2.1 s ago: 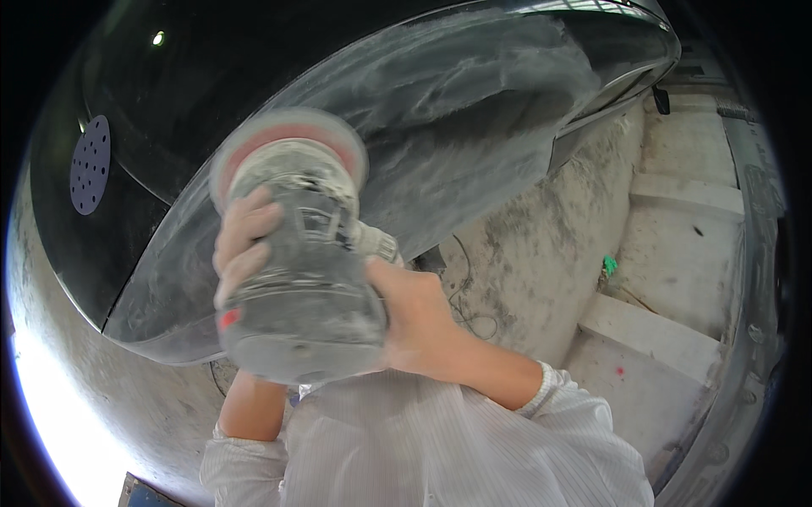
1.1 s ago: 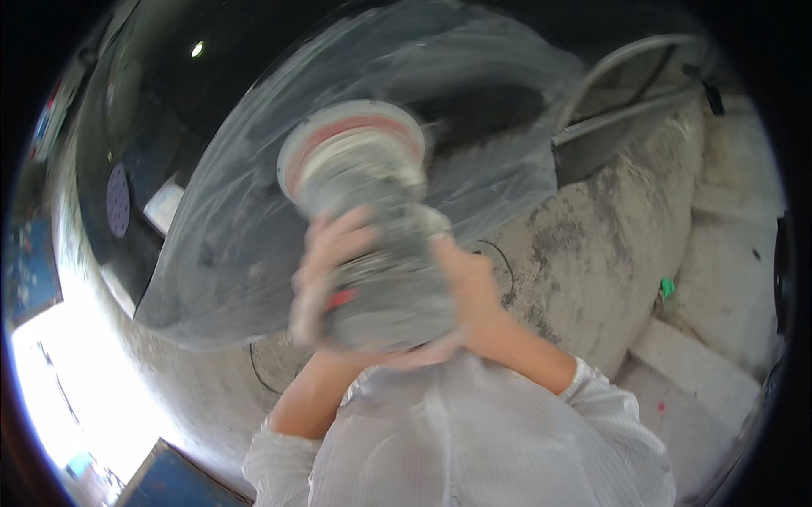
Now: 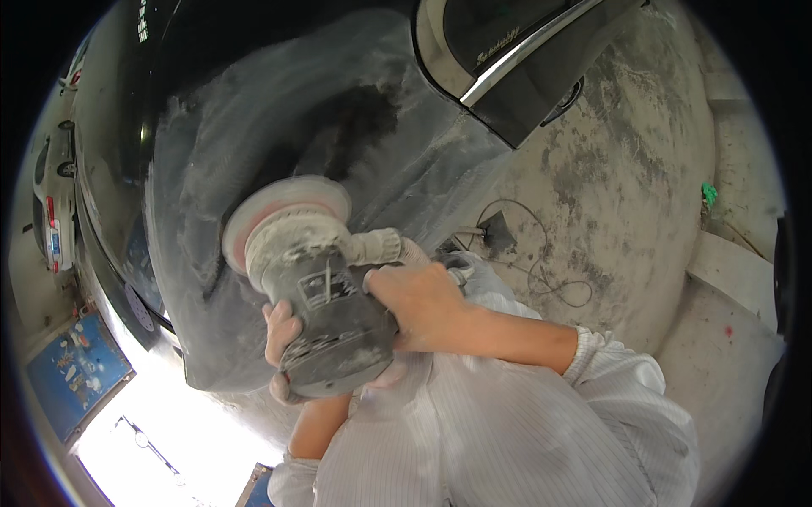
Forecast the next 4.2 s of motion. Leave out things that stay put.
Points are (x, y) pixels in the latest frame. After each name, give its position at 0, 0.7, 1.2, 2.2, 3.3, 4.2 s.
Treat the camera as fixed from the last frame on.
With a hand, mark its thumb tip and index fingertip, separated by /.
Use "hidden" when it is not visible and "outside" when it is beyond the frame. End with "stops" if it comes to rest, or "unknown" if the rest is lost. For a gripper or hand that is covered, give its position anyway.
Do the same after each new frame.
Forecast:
gray orbital sander with red pad: (312, 289) (322, 278) (319, 268) (396, 203) (251, 342) (295, 293)
left hand: (405, 337)/(276, 365) (379, 318)/(295, 313) (359, 298)/(303, 269) (445, 246)/(453, 181) (312, 427)/(217, 371) (363, 363)/(326, 312)
right hand: (386, 328)/(377, 291) (402, 307)/(396, 282) (370, 334)/(363, 286) (393, 315)/(376, 276) (283, 397)/(270, 362) (303, 389)/(288, 346)

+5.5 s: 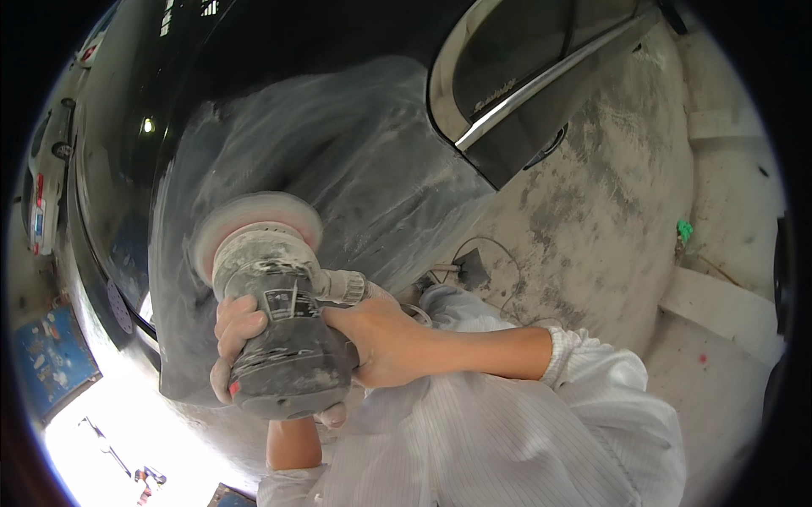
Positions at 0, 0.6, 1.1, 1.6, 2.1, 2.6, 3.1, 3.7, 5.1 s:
gray orbital sander with red pad: (275, 304) (279, 264) (201, 368) (250, 287) (187, 356) (222, 257) (260, 317) (406, 234) (365, 367)
left hand: (301, 337)/(227, 340) (354, 370)/(242, 271) (223, 416)/(172, 367) (353, 421)/(204, 299) (233, 440)/(160, 362) (331, 397)/(171, 341) (313, 420)/(221, 349) (492, 351)/(403, 240) (406, 413)/(352, 390)
right hand: (347, 366)/(327, 331) (335, 374)/(326, 302) (267, 413)/(245, 372) (312, 354)/(307, 298) (272, 404)/(254, 366) (322, 331)/(311, 260) (336, 386)/(308, 341) (435, 344)/(419, 260) (391, 393)/(391, 361)

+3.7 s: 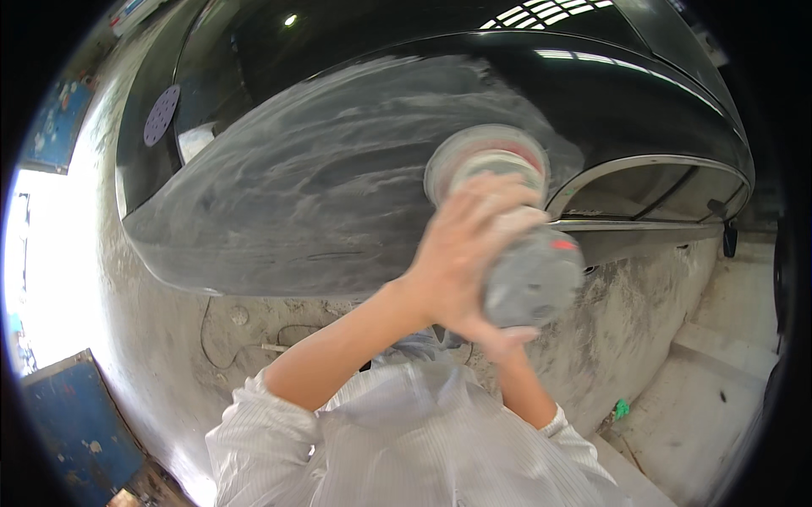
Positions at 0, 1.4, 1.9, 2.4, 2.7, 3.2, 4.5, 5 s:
gray orbital sander with red pad: (510, 226) (349, 319) (293, 324) (362, 326) (266, 330) (214, 310) (224, 308) (224, 309)
left hand: (521, 330)/(532, 219) (358, 380)/(336, 326) (308, 379)/(274, 330) (369, 383)/(338, 337) (270, 366)/(245, 332) (209, 342)/(203, 309) (231, 335)/(220, 318) (232, 334)/(218, 314)
right hand: (463, 316)/(479, 257) (341, 361)/(358, 335) (303, 358)/(311, 332) (360, 352)/(368, 336) (281, 345)/(284, 334) (217, 326)/(224, 319) (225, 316)/(234, 310) (228, 318)/(234, 312)

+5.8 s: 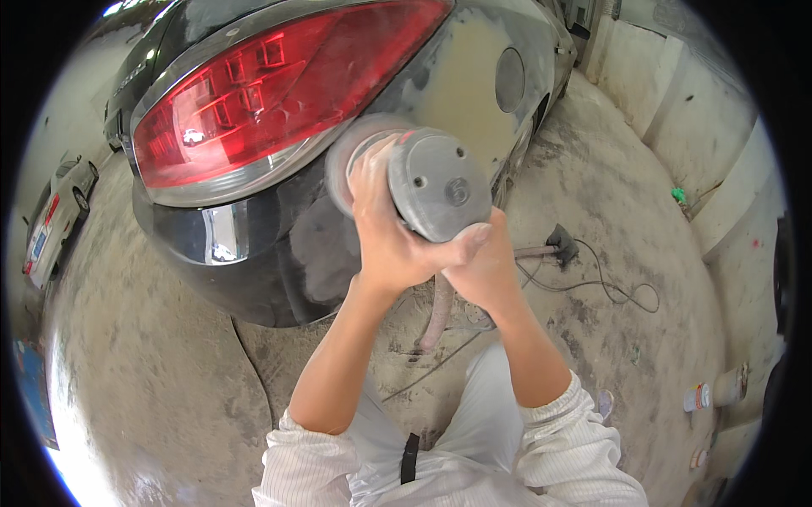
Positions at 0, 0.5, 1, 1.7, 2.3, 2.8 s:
gray orbital sander with red pad: (414, 177) (374, 224) (315, 258) (265, 274) (286, 272) (362, 216)
left hand: (480, 239)/(409, 149) (440, 282)/(361, 191) (369, 322)/(292, 227) (265, 341)/(236, 240) (325, 343)/(256, 240) (430, 277)/(346, 179)
right hand: (428, 236)/(433, 205) (390, 279)/(403, 245) (349, 312)/(362, 276) (312, 334)/(317, 288) (330, 328)/(341, 289) (379, 279)/(385, 239)

